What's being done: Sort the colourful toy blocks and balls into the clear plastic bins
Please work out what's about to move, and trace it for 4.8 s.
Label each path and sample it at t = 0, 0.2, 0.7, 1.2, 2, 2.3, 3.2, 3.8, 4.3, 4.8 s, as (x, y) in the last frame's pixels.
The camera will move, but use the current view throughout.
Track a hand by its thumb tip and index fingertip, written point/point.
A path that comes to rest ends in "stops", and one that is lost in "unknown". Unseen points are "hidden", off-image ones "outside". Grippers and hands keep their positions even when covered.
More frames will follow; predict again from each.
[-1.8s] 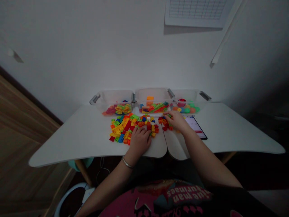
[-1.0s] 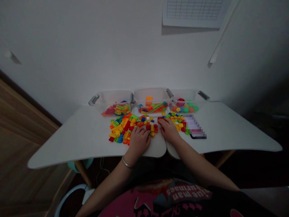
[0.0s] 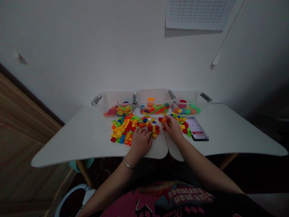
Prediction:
small orange-red block: (166, 121) (170, 106) (159, 100) hidden hidden hidden hidden hidden hidden hidden
pile of colourful toy blocks: (133, 127) (133, 127) (133, 127) (133, 127) (135, 128) (138, 126) (141, 125) stops
left hand: (150, 137)/(152, 133) (151, 137)/(152, 133) (151, 137)/(152, 133) (150, 137)/(152, 131) (141, 141)/(133, 127) (144, 135)/(135, 123) (149, 133)/(150, 119) (144, 135)/(141, 119) (140, 129)/(139, 118) (147, 128)/(149, 120)
right hand: (165, 121)/(163, 117) (170, 108)/(166, 105) (160, 100)/(157, 101) (158, 106)/(155, 101) (145, 141)/(143, 129) (149, 135)/(147, 126) (152, 135)/(150, 125) (152, 135)/(150, 126) (156, 135)/(151, 127) (156, 134)/(153, 127)

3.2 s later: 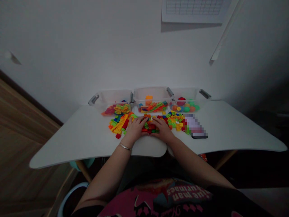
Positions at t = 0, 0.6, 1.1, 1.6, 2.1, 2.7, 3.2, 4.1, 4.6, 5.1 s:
small blue block: hidden hidden hidden hidden hidden (149, 118) (149, 118) (150, 112) (148, 113) (161, 93)
left hand: (147, 132)/(148, 118) (143, 134)/(139, 118) (138, 128)/(137, 117) (145, 127)/(147, 118) (144, 107)/(146, 103) (144, 114)/(146, 115) (143, 117)/(145, 118) (144, 116)/(144, 118) (144, 113)/(147, 109) (143, 114)/(144, 108)
right hand: (151, 134)/(149, 123) (150, 134)/(148, 124) (155, 134)/(150, 126) (154, 133)/(151, 125) (154, 132)/(152, 124) (155, 128)/(152, 121) (154, 126)/(153, 120) (151, 114)/(149, 111) (150, 115)/(146, 111) (163, 94)/(157, 93)

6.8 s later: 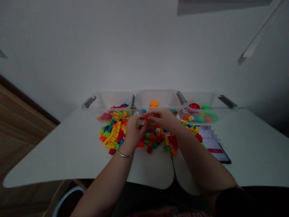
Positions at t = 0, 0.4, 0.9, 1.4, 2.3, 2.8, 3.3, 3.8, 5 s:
small orange block: (147, 118) (175, 102) (168, 109) hidden hidden hidden hidden hidden hidden
small white block: (158, 130) (158, 130) (158, 130) (158, 130) hidden hidden hidden (170, 100) hidden
left hand: (145, 121)/(144, 118) (152, 129)/(155, 128) (150, 129)/(153, 129) (150, 130)/(152, 129) (145, 126)/(147, 127) (145, 126)/(147, 127) (146, 127)/(148, 127) stops
right hand: (148, 118)/(143, 117) (175, 103)/(172, 101) (168, 106)/(168, 110) (166, 105)/(169, 109) (158, 126)/(152, 130) (156, 126)/(152, 129) (155, 121)/(147, 121) (171, 100)/(169, 98) (159, 118)/(155, 117)

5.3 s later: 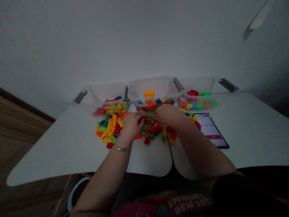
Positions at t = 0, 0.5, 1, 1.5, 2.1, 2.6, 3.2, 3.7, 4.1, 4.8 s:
small orange block: hidden hidden (153, 110) (168, 89) (166, 97) hidden hidden hidden hidden hidden
orange square block: hidden hidden hidden hidden hidden hidden hidden (154, 117) (164, 92) (163, 97)
right hand: (156, 116)/(158, 116) (156, 116)/(155, 118) (156, 110)/(150, 112) (171, 88)/(164, 89) (167, 95)/(166, 100) (157, 119)/(155, 121) (157, 122)/(155, 124) (154, 116)/(149, 116) (163, 94)/(157, 92) (162, 96)/(163, 98)

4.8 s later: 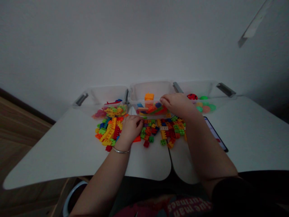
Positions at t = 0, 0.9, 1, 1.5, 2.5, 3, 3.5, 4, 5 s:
small red block: hidden hidden hidden hidden (170, 91) (166, 98) (165, 99) hidden hidden
right hand: (161, 99)/(162, 101) (152, 121)/(152, 120) (152, 129)/(151, 127) (152, 125)/(150, 127) (171, 90)/(167, 92) (168, 96)/(163, 96) (165, 97)/(163, 99) (156, 115)/(152, 116) (152, 123)/(153, 122)

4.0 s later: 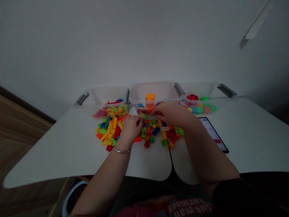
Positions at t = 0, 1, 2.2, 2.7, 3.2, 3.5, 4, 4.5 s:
small yellow block: (154, 126) hidden (165, 101) (166, 100) (168, 100) stops
long blue block: (156, 131) (156, 131) (156, 131) (156, 131) (156, 131) (156, 131) (153, 129) (156, 114)
right hand: (157, 115)/(152, 117) (153, 123)/(153, 122) (162, 103)/(163, 98) (164, 105)/(164, 101) (154, 115)/(152, 114) (154, 126)/(151, 124) (155, 131)/(154, 128) (155, 116)/(153, 113)

